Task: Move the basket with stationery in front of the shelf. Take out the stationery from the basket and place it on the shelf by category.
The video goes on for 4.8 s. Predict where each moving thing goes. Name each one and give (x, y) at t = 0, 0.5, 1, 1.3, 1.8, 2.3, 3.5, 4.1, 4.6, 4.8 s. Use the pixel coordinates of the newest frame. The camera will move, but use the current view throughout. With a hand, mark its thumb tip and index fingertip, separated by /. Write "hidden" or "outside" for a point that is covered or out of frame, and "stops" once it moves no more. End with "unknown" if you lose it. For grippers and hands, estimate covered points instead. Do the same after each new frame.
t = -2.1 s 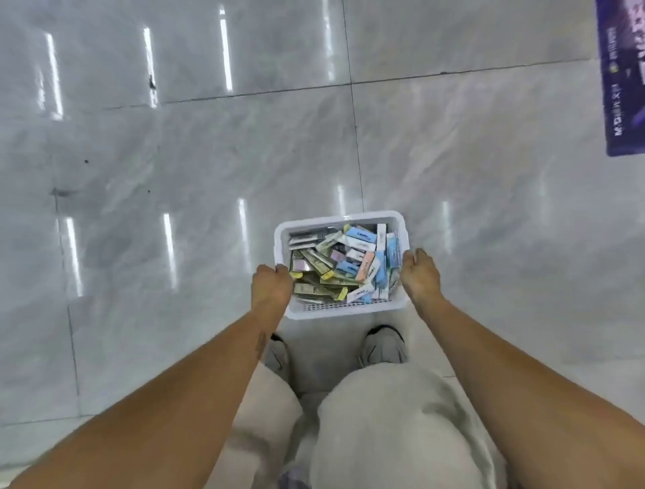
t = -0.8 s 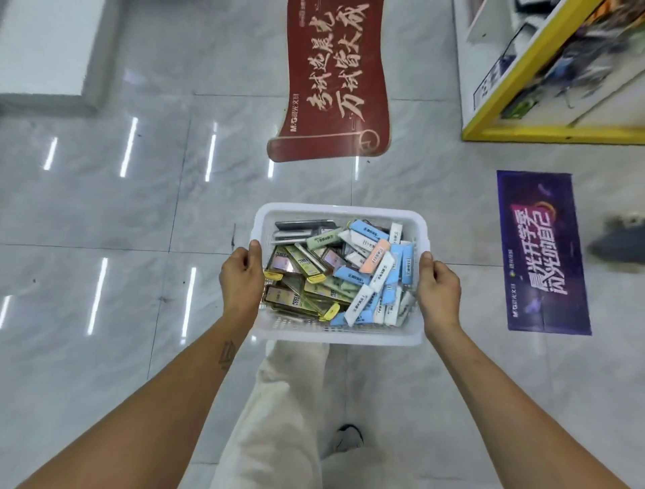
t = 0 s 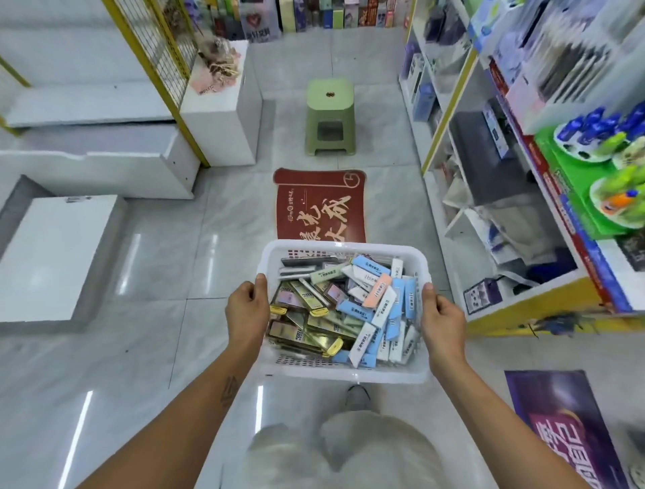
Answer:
white plastic basket of stationery: (343, 311) (333, 68) outside outside outside outside (390, 81) (388, 106) stops
left hand: (260, 265)/(260, 294) (284, 72)/(286, 86) outside/(308, 1) outside outside (400, 6)/(389, 7) (398, 77)/(398, 79) (384, 109)/(383, 109) (376, 116)/(390, 122) (373, 120)/(388, 124)
right hand: (427, 275)/(418, 305) (401, 89)/(391, 112) (397, 4)/(386, 18) outside outside/(399, 6) (421, 45)/(406, 53) (407, 116)/(403, 116) (390, 143)/(388, 141) (383, 131)/(390, 129) (381, 132)/(392, 129)

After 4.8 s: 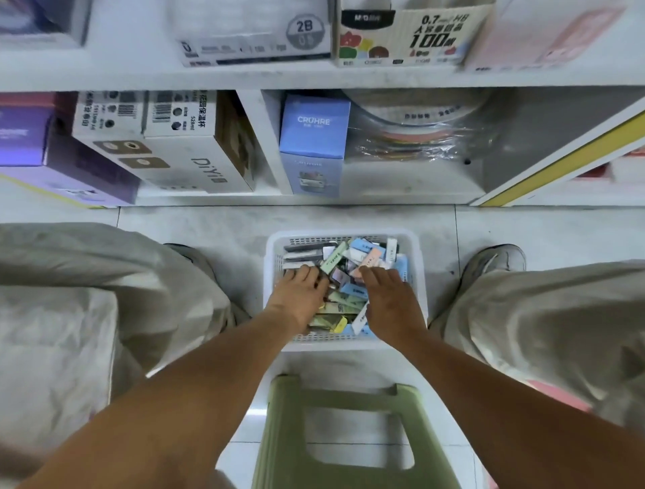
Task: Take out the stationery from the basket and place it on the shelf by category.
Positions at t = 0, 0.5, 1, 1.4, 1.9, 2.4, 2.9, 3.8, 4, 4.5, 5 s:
bunch of mostly yellow pencil lead cases: hidden hidden (329, 296) (320, 262) (343, 43) outside outside outside outside outside outside
yellow-capped pencil lead case: hidden hidden hidden hidden (442, 28) outside outside outside outside hidden hidden
left hand: (302, 322)/(322, 274) (314, 314)/(334, 283) (312, 303)/(333, 281) (317, 282)/(329, 270) (406, 56)/(437, 69) outside outside outside outside outside outside
right hand: (373, 307)/(364, 271) (375, 296)/(366, 271) (382, 295)/(373, 277) (387, 264)/(371, 243) (435, 18)/(416, 31) outside outside outside outside outside outside

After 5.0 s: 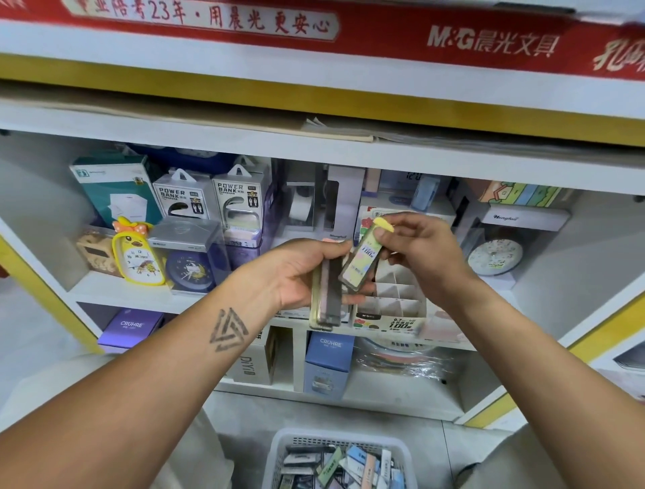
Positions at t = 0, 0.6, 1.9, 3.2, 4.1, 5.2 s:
pink-capped pencil lead case: (331, 284) (331, 279) (360, 281) (387, 266) stops
yellow-capped pencil lead case: hidden hidden (331, 289) (345, 284) (368, 264) hidden
slim white pencil lead case: hidden hidden (346, 249) (335, 244) (334, 248) (360, 259)
left hand: (352, 250)/(361, 265) (336, 264)/(344, 259) (370, 263)/(372, 269) (352, 262)/(357, 248) (333, 263)/(338, 252) (362, 264)/(359, 241)
right hand: (381, 231)/(382, 224) (383, 250)/(376, 241) (370, 248)/(379, 240) (397, 239)/(391, 240) (386, 252)/(377, 250) (365, 265)/(361, 255)

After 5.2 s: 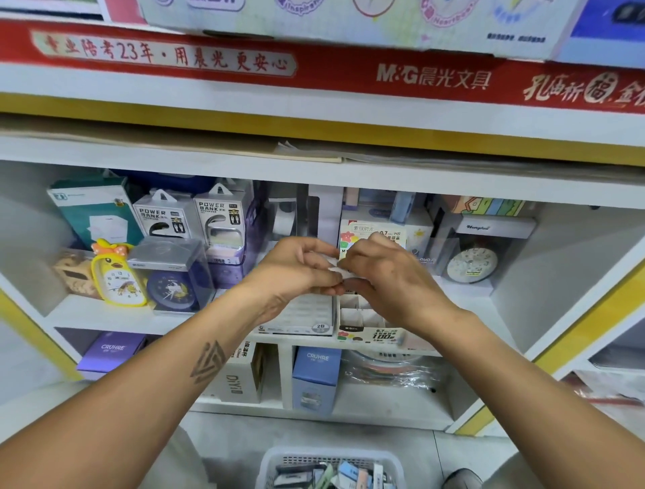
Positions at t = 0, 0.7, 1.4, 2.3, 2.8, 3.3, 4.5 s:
slim white pencil lead case: (341, 272) (302, 277) (269, 313) (261, 308) stops
left hand: (340, 278)/(338, 255) (259, 328)/(282, 321) (260, 331)/(253, 306) (289, 481)/(283, 476) outside outside (297, 472)/(289, 481)
right hand: (344, 278)/(340, 269) (304, 269)/(303, 261) (261, 304)/(260, 302) (342, 488)/(352, 484) outside/(363, 463) outside/(351, 483) outside

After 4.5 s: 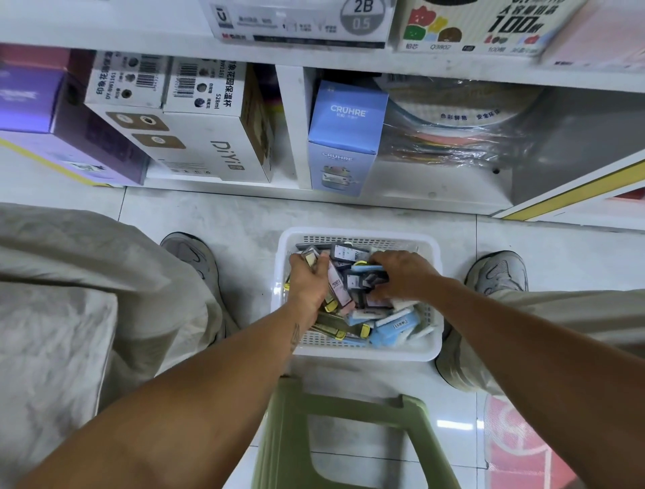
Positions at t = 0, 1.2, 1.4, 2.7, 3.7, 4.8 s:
bunch of pastel pencil lead cases: (333, 282) (350, 287) (341, 287) (313, 240) outside outside
yellow-capped pencil lead case: hidden hidden hidden (411, 224) outside outside
pink-capped pencil lead case: hidden hidden hidden (309, 247) outside outside
left hand: (321, 251)/(312, 257) (364, 274)/(355, 267) (365, 293)/(356, 272) (346, 249)/(349, 225) outside outside
right hand: (370, 300)/(370, 266) (335, 257)/(336, 269) (343, 251)/(332, 266) (404, 168)/(415, 178) outside unknown

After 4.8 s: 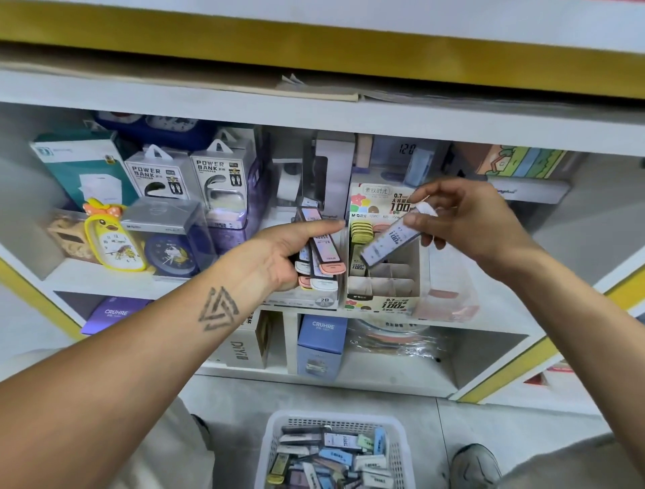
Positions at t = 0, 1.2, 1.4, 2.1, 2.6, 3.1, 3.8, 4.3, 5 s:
bunch of pastel pencil lead cases: (316, 252) (331, 247) (332, 247) (325, 248) (322, 238) (334, 253) (329, 235) (336, 245) (340, 247)
white-capped pencil lead case: (396, 236) (406, 241) (401, 248) (401, 248) (401, 248) (401, 248) hidden hidden hidden
pink-capped pencil lead case: (324, 242) (345, 235) (351, 236) (402, 227) (383, 244) stops
white-capped pencil lead case: hidden hidden hidden hidden (332, 192) (370, 215) (383, 230) (411, 230) hidden
white-capped pencil lead case: hidden (334, 251) (334, 253) (331, 254) (326, 251) (330, 274) (334, 245) (339, 251) (347, 252)
left hand: (347, 235)/(338, 239) (351, 226)/(352, 228) (354, 226)/(353, 227) (346, 229)/(345, 232) (346, 225)/(341, 220) (368, 254)/(371, 242) (357, 216)/(356, 210) (363, 226)/(360, 226) (368, 221)/(365, 225)
right hand: (407, 217)/(410, 205) (414, 222)/(410, 214) (412, 219)/(408, 219) (420, 216)/(410, 201) (390, 226)/(383, 215) (380, 207)/(378, 192) (377, 235)/(374, 229) (420, 211)/(424, 213) (370, 229)/(378, 237)

